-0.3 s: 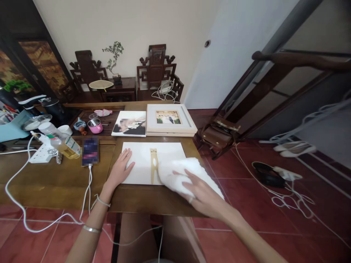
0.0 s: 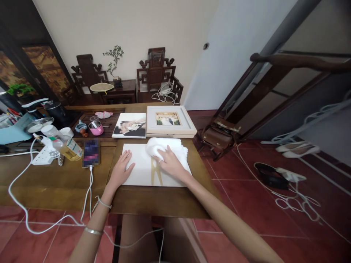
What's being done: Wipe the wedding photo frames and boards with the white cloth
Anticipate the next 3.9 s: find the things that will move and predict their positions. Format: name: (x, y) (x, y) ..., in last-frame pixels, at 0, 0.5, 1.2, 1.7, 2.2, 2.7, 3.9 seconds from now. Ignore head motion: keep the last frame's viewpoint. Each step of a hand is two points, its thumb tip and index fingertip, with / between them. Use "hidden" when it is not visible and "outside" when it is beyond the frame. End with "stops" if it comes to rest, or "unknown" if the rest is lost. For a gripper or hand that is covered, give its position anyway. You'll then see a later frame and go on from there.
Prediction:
white cloth: (167, 152) (170, 175) (164, 181) (152, 164) (156, 153) (154, 176) (181, 157)
left hand: (134, 164)/(134, 153) (135, 165)/(135, 154) (131, 163)/(134, 154) (129, 162)/(133, 153) (129, 161)/(131, 152) (127, 161)/(130, 153) (135, 164)/(135, 155)
right hand: (158, 159)/(154, 159) (165, 190)/(160, 191) (165, 201)/(155, 200) (143, 182)/(135, 176) (147, 164)/(142, 159) (149, 193)/(140, 191) (178, 171)/(174, 172)

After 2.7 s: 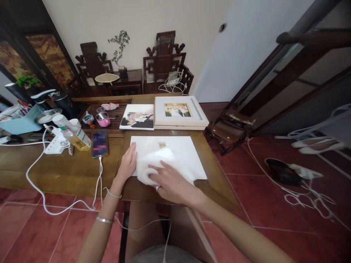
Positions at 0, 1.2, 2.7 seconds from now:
white cloth: (163, 167) (191, 149) (186, 137)
left hand: (135, 152)/(138, 144) (143, 155)/(143, 146) (143, 152)/(142, 143)
right hand: (157, 182)/(149, 180) (187, 163)/(182, 164) (185, 151)/(177, 148)

